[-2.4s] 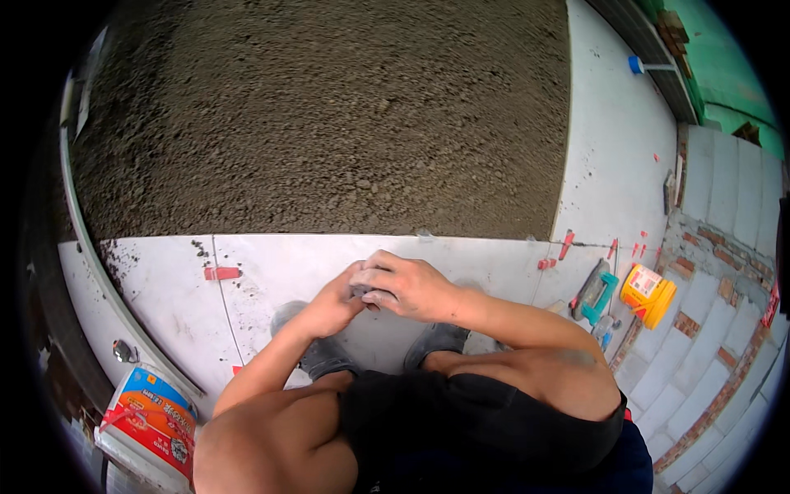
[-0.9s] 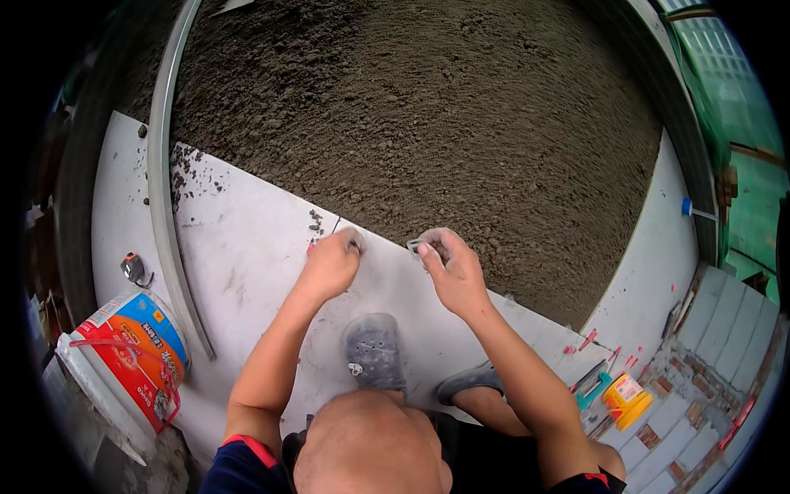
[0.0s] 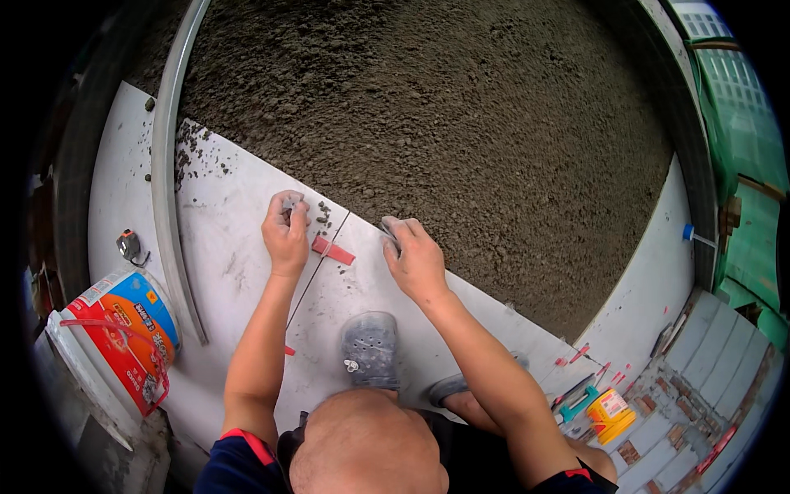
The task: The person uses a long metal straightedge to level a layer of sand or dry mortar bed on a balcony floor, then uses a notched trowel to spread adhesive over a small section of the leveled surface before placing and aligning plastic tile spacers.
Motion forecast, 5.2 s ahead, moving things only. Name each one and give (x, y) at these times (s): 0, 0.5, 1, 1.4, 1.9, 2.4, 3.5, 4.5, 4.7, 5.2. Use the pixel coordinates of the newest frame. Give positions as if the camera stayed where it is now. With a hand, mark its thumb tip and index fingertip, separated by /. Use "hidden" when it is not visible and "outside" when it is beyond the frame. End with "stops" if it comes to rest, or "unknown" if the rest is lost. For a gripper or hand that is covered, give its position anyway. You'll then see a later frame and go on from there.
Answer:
clear plastic tile leveling clip: (288, 210) (275, 207) (378, 284) (378, 291) (387, 300) (380, 302) (381, 308) (598, 330) (598, 354) (597, 341)
left hand: (302, 202)/(301, 197) (288, 202)/(291, 199) (368, 288)/(385, 256) (320, 58)/(304, 33) (399, 194)/(407, 176) (367, 192)/(393, 182) (370, 237)/(394, 179) (333, 265)/(337, 261) (355, 309)/(344, 314) (337, 285)/(335, 305)
right hand: (391, 239)/(389, 227) (387, 244)/(384, 228) (375, 294)/(370, 293) (381, 299)/(379, 300) (388, 304)/(384, 305) (379, 306)/(379, 308) (379, 312)/(378, 312) (596, 339)/(598, 332) (609, 349)/(607, 349) (620, 282)/(617, 280)

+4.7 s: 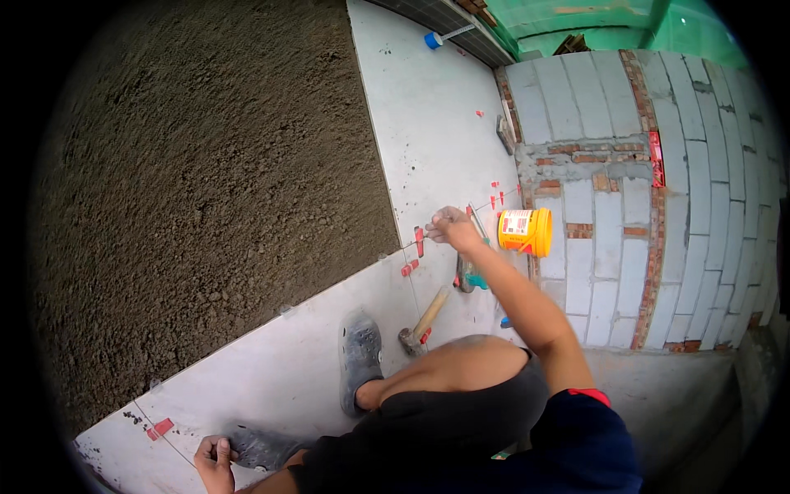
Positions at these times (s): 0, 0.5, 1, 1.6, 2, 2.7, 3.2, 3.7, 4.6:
clear plastic tile leveling clip: (432, 230) (420, 219) (409, 209) (395, 223) stops
left hand: (218, 438)/(222, 445) (196, 435)/(213, 446) (186, 434)/(203, 447) (187, 436)/(204, 446) (190, 434)/(206, 441) (189, 436)/(204, 442) (190, 437)/(204, 441) stops
right hand: (436, 216)/(435, 216) (384, 154)/(382, 153) (401, 211)/(403, 213) (396, 222)/(402, 221) (400, 223)/(403, 219) (400, 232)/(397, 221) (398, 230)/(396, 217) (404, 231)/(401, 214) (401, 230)/(401, 221)

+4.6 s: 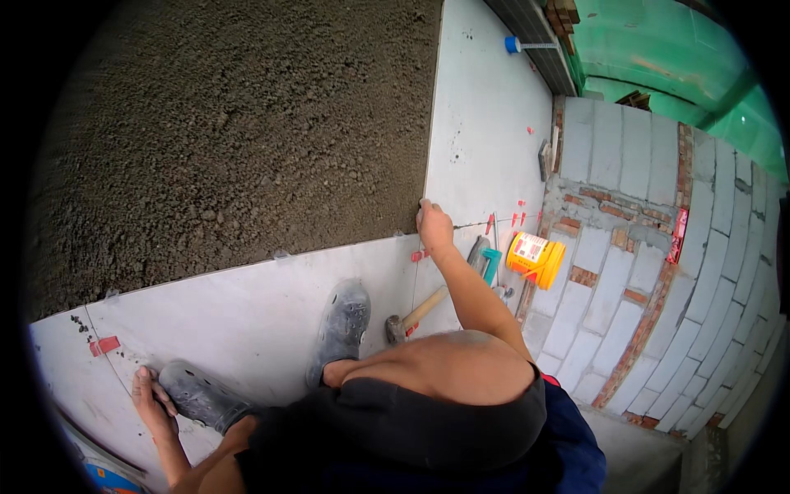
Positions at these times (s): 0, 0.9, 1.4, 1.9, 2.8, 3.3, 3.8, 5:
clear plastic tile leveling clip: hidden hidden hidden hidden hidden hidden (459, 337) (426, 80)
left hand: (138, 368)/(151, 374) (188, 343)/(186, 323) (155, 300)/(161, 275) (157, 316)/(160, 287) (170, 317)/(171, 290) (168, 327)/(171, 293) (166, 350)/(160, 336) (206, 461)/(210, 462)
right hand: (420, 214)/(423, 205) (450, 363)/(443, 368) (404, 376)/(407, 374) (425, 382)/(430, 380) (421, 381)/(423, 379) (415, 377)/(420, 375) (456, 338)/(456, 336) (434, 77)/(436, 77)

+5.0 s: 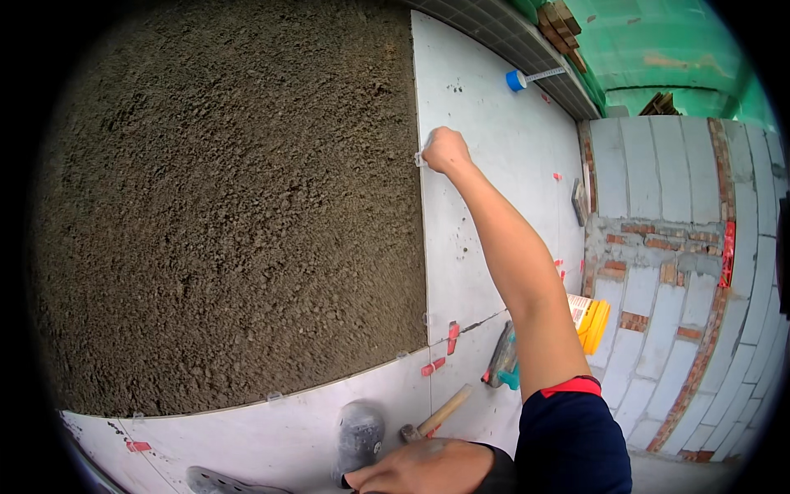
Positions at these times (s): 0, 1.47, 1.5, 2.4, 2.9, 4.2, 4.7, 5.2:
clear plastic tile leveling clip: hidden (320, 354) (323, 350) (400, 36) hidden hidden (388, 12) (389, 19)
left hand: outside (317, 338)/(312, 360) (321, 335)/(314, 356) (404, 28)/(399, 36) (438, 51)/(435, 53) (379, 11)/(375, 9) (392, 14)/(384, 12) (394, 17)/(387, 15)
right hand: (430, 153)/(433, 152) (478, 232)/(498, 231) (458, 227)/(480, 222) (474, 182)/(494, 187) (473, 183)/(494, 186) unknown

